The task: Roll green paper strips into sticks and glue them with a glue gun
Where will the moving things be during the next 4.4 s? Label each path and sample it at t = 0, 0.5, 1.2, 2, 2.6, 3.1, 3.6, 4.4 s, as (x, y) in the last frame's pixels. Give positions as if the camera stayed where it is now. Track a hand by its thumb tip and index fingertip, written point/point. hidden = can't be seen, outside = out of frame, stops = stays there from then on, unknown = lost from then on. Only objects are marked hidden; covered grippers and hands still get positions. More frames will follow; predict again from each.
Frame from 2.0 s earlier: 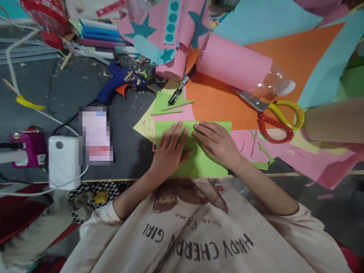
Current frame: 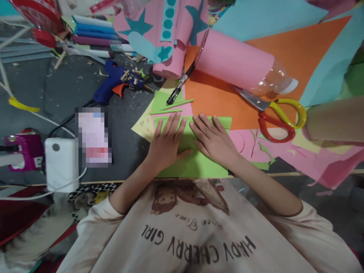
left hand: (191, 150)/(186, 120) (190, 148)/(184, 121) (189, 147)/(185, 121) (190, 145)/(185, 121) (189, 145)/(187, 121) (188, 144)/(189, 122) (179, 140)/(179, 120) (169, 141)/(169, 122)
right hand: (195, 140)/(186, 124) (195, 140)/(187, 124) (195, 140)/(187, 122) (191, 143)/(186, 125) (192, 141)/(187, 123) (206, 139)/(203, 121) (207, 140)/(204, 122) (222, 139)/(223, 121)

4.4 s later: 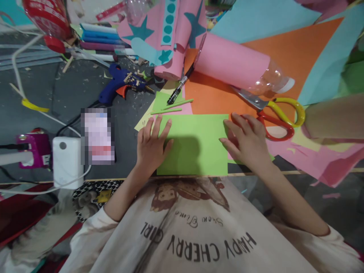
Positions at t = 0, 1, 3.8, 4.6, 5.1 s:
light green paper sheet: (192, 145) (207, 108) (173, 56) stops
scissors with red and yellow handles: (268, 110) (270, 110) hidden (217, 150) (219, 156)
left hand: (170, 140)/(170, 122) (164, 110)/(164, 119) (166, 104)/(162, 98) (166, 104)/(162, 98) (166, 107)/(164, 106)
right hand: (221, 138)/(223, 120) (265, 114)/(262, 102) unknown

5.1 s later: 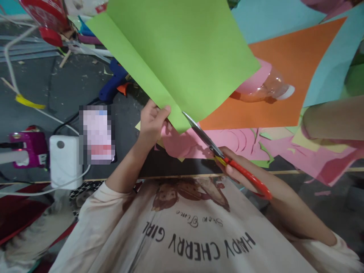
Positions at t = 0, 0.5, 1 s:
light green paper sheet: (179, 55) (188, 60) (188, 60)
scissors with red and yellow handles: (223, 156) (218, 155) (215, 155)
left hand: (170, 106)/(167, 104) (184, 113)/(174, 112) (177, 114)/(174, 109)
right hand: (224, 168)/(209, 161) (215, 165)/(206, 160) (213, 166)/(205, 159)

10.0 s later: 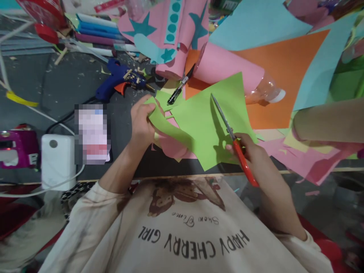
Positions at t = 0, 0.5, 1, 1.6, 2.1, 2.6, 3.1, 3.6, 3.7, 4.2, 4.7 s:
light green paper strip: (167, 127) (173, 123) (184, 126) (181, 127) (183, 113) (184, 120) (181, 107) (180, 107) (180, 107) (184, 105) (193, 98)
scissors with red and yellow handles: (234, 140) (238, 133) (246, 123) stops
left hand: (157, 98)/(153, 113) (174, 103)/(170, 102) (180, 109)/(175, 114) (177, 107)/(171, 115) (184, 113)/(175, 117) (187, 121)/(182, 120) (173, 108)/(172, 101) (171, 105)/(171, 101) (173, 105)/(170, 102) (172, 104)/(164, 93) (172, 103)/(170, 105)
right hand: (224, 146)/(228, 142) (231, 140)/(236, 134) (244, 122)/(242, 120) (181, 150)/(176, 155) (172, 125)/(182, 130) (190, 109)/(195, 118) (195, 101)/(197, 110) (192, 102)/(196, 112) (192, 102)/(196, 112) (199, 98)/(207, 110) (213, 100)/(206, 107)

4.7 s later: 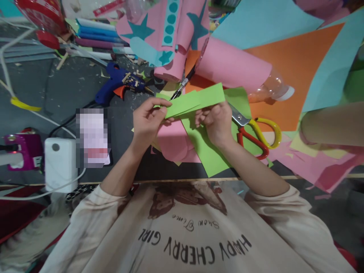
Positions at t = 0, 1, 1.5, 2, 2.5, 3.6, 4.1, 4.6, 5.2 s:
light green paper strip: (192, 102) (199, 113) (201, 114) (200, 114) (201, 113) (196, 115) (192, 114) (190, 116) (178, 121)
left hand: (170, 107)/(169, 109) (181, 117)/(175, 111) (172, 113)/(174, 108) (173, 113)/(172, 107) (171, 110)/(169, 104) (182, 114)/(179, 115) (178, 110)/(175, 113) (178, 111)/(177, 113) (191, 125)/(182, 119)
right hand: (212, 105)/(206, 110) (188, 114)/(197, 127) (188, 111)/(195, 127) (188, 110)/(191, 126) (192, 107)/(193, 126) unknown

